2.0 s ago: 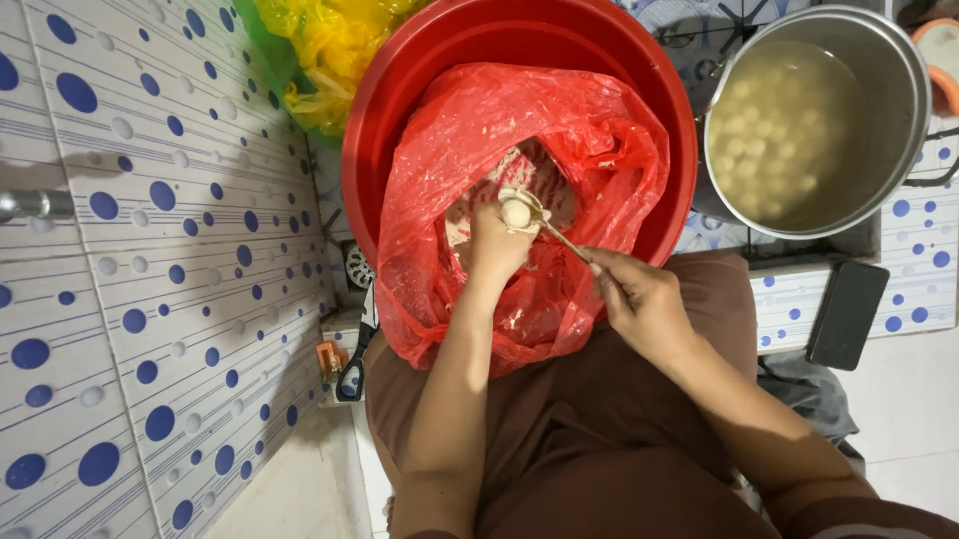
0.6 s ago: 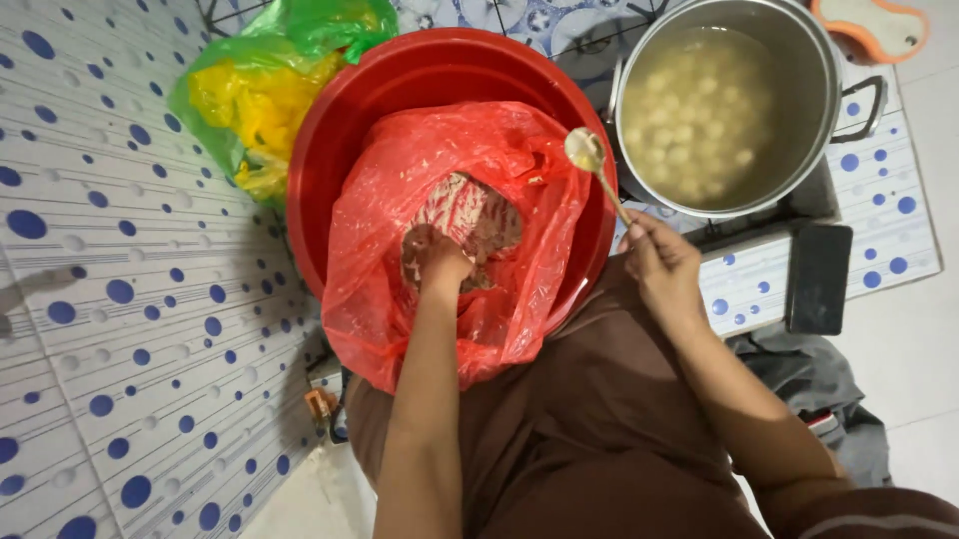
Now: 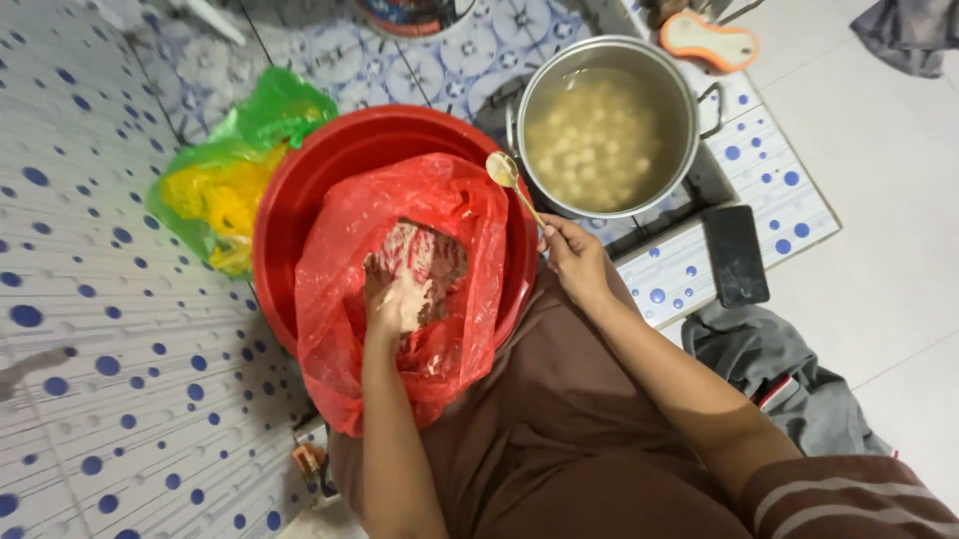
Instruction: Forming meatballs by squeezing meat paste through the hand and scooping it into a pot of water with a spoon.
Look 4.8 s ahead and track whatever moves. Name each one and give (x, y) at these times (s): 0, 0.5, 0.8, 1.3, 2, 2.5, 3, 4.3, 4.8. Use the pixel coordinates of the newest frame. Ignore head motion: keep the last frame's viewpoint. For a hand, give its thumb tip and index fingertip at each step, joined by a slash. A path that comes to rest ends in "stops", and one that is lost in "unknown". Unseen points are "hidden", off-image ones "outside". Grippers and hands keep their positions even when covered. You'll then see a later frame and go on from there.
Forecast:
metal spoon: (520, 193) (522, 193) (527, 189) (526, 195) (535, 195) (533, 196) (531, 196) (537, 198) (491, 225)
handful of meat paste: (405, 296) (378, 300) (381, 306) (380, 308) (376, 308) (378, 318) (373, 312) (377, 315) (367, 323)
left hand: (401, 282)/(378, 258) (360, 284)/(359, 279) (342, 279)/(371, 298) (397, 284)/(377, 288) (399, 294)/(372, 289) (366, 290)/(380, 301) (398, 294)/(377, 298) (400, 304)/(384, 304) (390, 303)/(374, 299)
right hand: (549, 229)/(538, 215) (550, 224)/(541, 215) (559, 225)/(548, 211) (555, 230)/(546, 216) (566, 229)/(553, 218) (566, 229)/(552, 217) (565, 226)/(552, 216) (569, 228)/(558, 217) (533, 256)/(521, 245)

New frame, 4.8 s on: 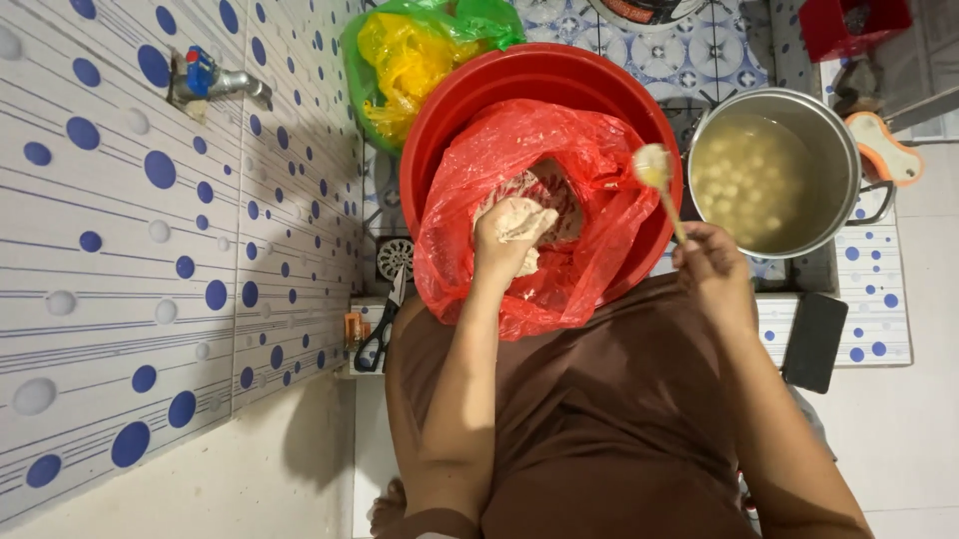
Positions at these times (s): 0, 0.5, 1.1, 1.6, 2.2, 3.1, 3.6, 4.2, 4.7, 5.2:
metal spoon: (665, 198) (555, 218) (561, 243) (718, 183) (700, 162) (575, 260) (620, 198) (636, 186) stops
handful of meat paste: (518, 225) (522, 237) (515, 229) (508, 228) (511, 225) (517, 219) (504, 226) (495, 222) (500, 220) (504, 226)
pale meatball: hidden (512, 221) (530, 223) (706, 159) hidden hidden hidden hidden hidden hidden
left hand: (550, 217)/(536, 207) (553, 227)/(529, 205) (532, 233)/(522, 218) (524, 224)/(518, 223) (532, 206)/(515, 214) (541, 210)/(534, 206) (531, 221)/(512, 215) (524, 216)/(501, 201) (503, 203)/(511, 210) (532, 225)/(517, 216)
right hand: (689, 242)/(683, 228) (600, 253)/(585, 241) (594, 264)/(581, 257) (738, 209)/(730, 207) (721, 198)/(711, 195) (615, 277)/(599, 277) (645, 229)/(636, 219) (655, 219)/(647, 209) stops

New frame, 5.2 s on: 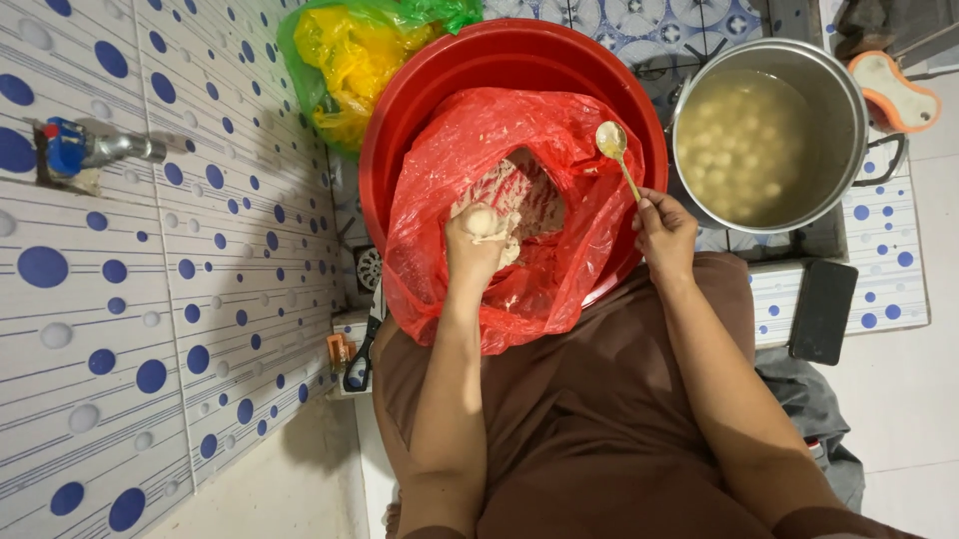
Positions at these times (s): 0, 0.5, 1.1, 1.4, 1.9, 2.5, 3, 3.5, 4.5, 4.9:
metal spoon: (625, 169) (625, 169) (623, 171) (561, 204) (525, 222) (566, 237) (716, 165) (643, 193) (614, 210) (647, 169)
handful of meat paste: (485, 228) (493, 222) (488, 227) (499, 226) (502, 235) (492, 222) (487, 225) (488, 228) (465, 225) (476, 228)
pale meatball: hidden hidden hidden (493, 220) (491, 219) (537, 214) (700, 148) hidden hidden hidden
left hand: (515, 224)/(498, 216) (531, 216)/(512, 206) (504, 207)/(504, 215) (534, 225)/(512, 203) (525, 223)/(510, 214) (519, 215)/(511, 210) (511, 223)/(500, 226) (507, 207)/(492, 221) (474, 202)/(466, 200) (505, 218)/(486, 208)
right hand: (647, 201)/(640, 190) (647, 201)/(640, 189) (649, 207)/(641, 194) (603, 241)/(590, 225) (573, 256)/(555, 242) (607, 259)/(595, 250) (734, 195)/(730, 188) (670, 226)/(666, 227) (651, 238)/(639, 228) (665, 204)/(657, 194)

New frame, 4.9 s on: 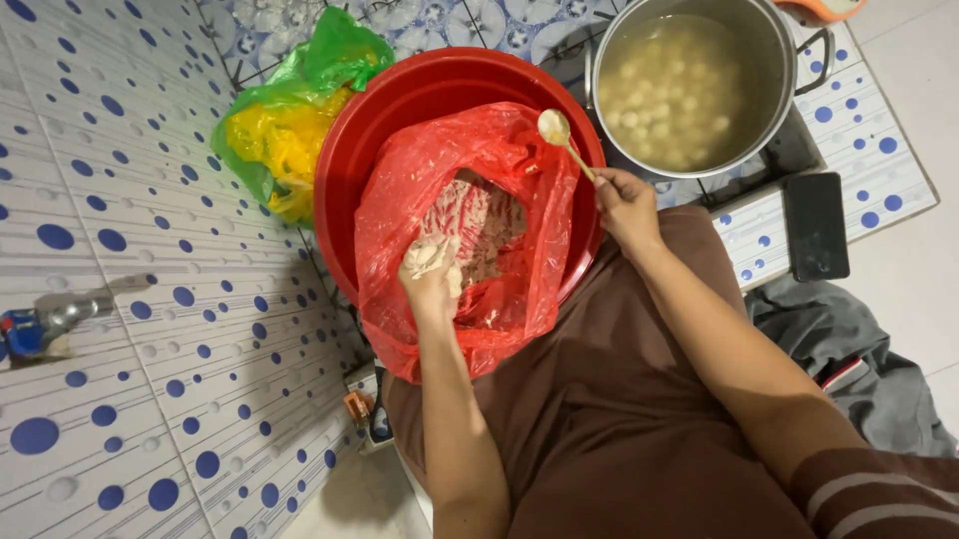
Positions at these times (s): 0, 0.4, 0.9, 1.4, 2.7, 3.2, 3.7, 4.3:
metal spoon: (572, 153) (568, 155) (567, 157) (565, 160) (564, 162) (530, 186) (454, 253) (474, 268)
handful of meat paste: (430, 260) (420, 261) (389, 277) (430, 272) (443, 268) (431, 263) (456, 267) (429, 263)
left hand: (454, 242)/(433, 239) (427, 236)/(421, 248) (409, 252)/(394, 259) (414, 243)/(441, 260) (467, 250)/(452, 253) (461, 241)/(436, 228) (461, 242)/(451, 245) (450, 257)/(447, 256)
right hand: (601, 180)/(591, 173) (598, 179)/(589, 173) (597, 182)/(587, 177) (596, 184)/(586, 179) (593, 184)/(582, 179) (572, 219)/(559, 212) (508, 275)/(486, 265) (518, 275)/(508, 274)

